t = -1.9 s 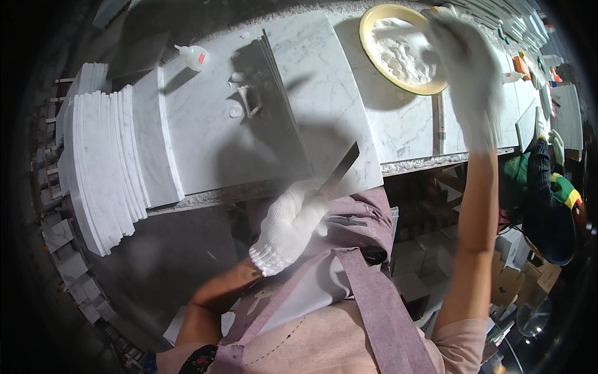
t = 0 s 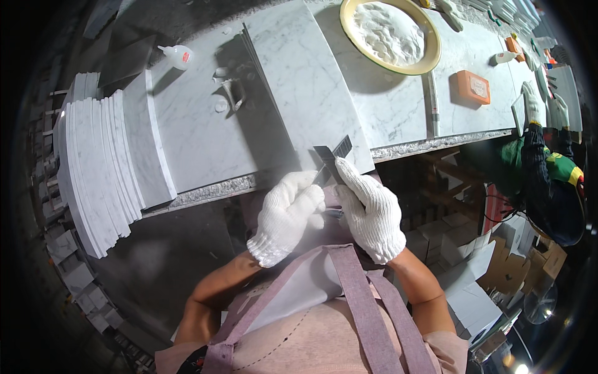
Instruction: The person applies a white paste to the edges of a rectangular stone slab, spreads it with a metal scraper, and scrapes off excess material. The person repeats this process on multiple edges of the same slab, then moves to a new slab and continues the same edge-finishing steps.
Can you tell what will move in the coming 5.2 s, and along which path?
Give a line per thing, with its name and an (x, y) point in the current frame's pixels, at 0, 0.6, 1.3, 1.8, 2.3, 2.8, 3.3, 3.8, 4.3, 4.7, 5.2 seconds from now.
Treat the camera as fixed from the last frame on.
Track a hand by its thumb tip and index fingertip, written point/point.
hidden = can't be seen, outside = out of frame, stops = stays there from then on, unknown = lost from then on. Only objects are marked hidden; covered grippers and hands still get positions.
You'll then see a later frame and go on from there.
short metal scraper blade: (330, 164) (328, 165) (317, 171) (318, 172) (328, 161) (344, 150) (359, 139) (338, 153) (346, 149) (365, 146) (352, 149)
left hand: (316, 189)/(317, 179) (316, 185)/(315, 178) (316, 183)/(315, 174) (316, 183)/(312, 171) (316, 183)/(314, 172) (316, 184)/(315, 172) (317, 185)/(315, 173) (317, 183)/(313, 172) (317, 181)/(315, 173) (314, 183)/(313, 165) (315, 190)/(326, 176)
right hand: (343, 191)/(340, 165) (343, 193)/(333, 168) (346, 190)/(333, 164) (349, 188)/(336, 165) (356, 180)/(345, 156) (355, 181)/(350, 153) (364, 171)/(357, 144) (353, 184)/(343, 158) (352, 181)/(351, 153) (374, 172)/(376, 144) (370, 177)/(362, 152)

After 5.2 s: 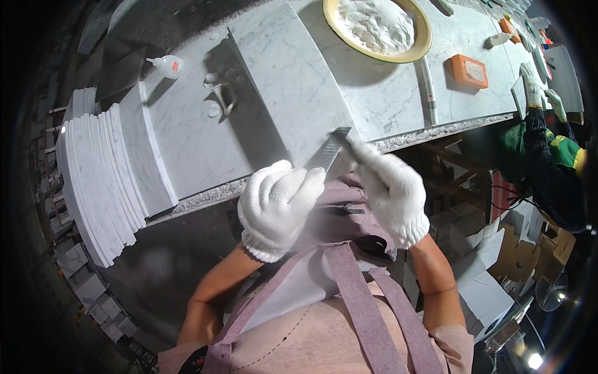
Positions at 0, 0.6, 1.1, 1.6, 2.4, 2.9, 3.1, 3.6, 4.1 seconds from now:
long segmented metal blade: (328, 152) (321, 143) (391, 118) (405, 112) (401, 135) (426, 116) (435, 120) (433, 130) (430, 130)
short metal scraper blade: (347, 144) (304, 158) (375, 156) (364, 82) outside stops
left hand: (311, 188)/(320, 173) (293, 180)/(300, 167) (330, 179)/(343, 164) (323, 110)/(335, 92) outside (353, 203)/(360, 189) (374, 219)/(387, 196) (309, 40)/(296, 2) (364, 233)/(383, 183)
right hand: (366, 171)/(356, 146) (338, 188)/(329, 159) (402, 153)/(409, 121) (410, 139)/(418, 111) (405, 161)/(416, 137) (426, 142)/(438, 122) (436, 142)/(447, 125) (435, 155)/(447, 136) (432, 153)/(444, 136)

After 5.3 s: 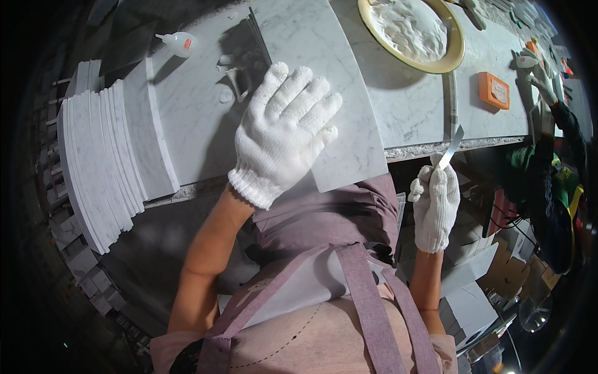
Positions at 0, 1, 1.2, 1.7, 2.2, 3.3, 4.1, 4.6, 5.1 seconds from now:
long segmented metal blade: (451, 149) (356, 191) (326, 209) (352, 187) hidden (415, 174) (416, 152) (472, 124) (441, 52)
rectangular white marble slab: (320, 86) (317, 85) (306, 89) (298, 84) (311, 110) (394, 143) (402, 132) (408, 136) (409, 136)
left hand: (322, 130)/(332, 103) (308, 163)/(291, 153) (303, 168)/(293, 152) (281, 161)/(277, 142) (264, 204)/(255, 187) (402, 67)/(400, 61) (418, 92)/(397, 55) (413, 91)/(395, 61) (417, 91)/(392, 60)
right hand: (439, 171)/(430, 158) (368, 198)/(365, 188) (349, 215)/(344, 205) (359, 205)/(357, 184) (385, 203)/(381, 194) (414, 187)/(413, 175) (421, 169)/(417, 158) (468, 135)/(466, 127) (456, 73)/(455, 62)

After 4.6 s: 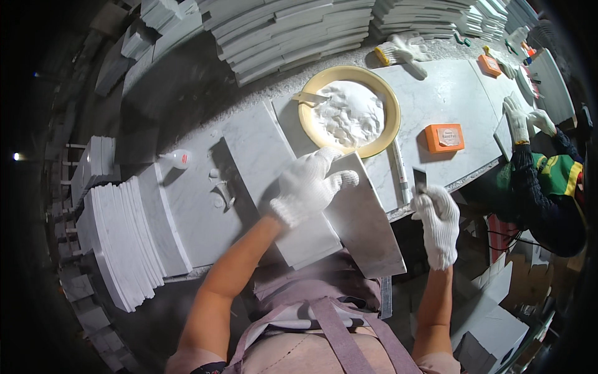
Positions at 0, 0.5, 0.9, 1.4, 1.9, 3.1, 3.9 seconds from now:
long segmented metal blade: (420, 183) (379, 128) (379, 124) (384, 158) (379, 161) (393, 145) hidden
right hand: (417, 195)/(416, 187) (396, 143)/(395, 132) (394, 135)/(392, 124) (402, 173)/(400, 158) (398, 179)/(397, 162) (411, 162)/(412, 147) (356, 117)/(364, 81)

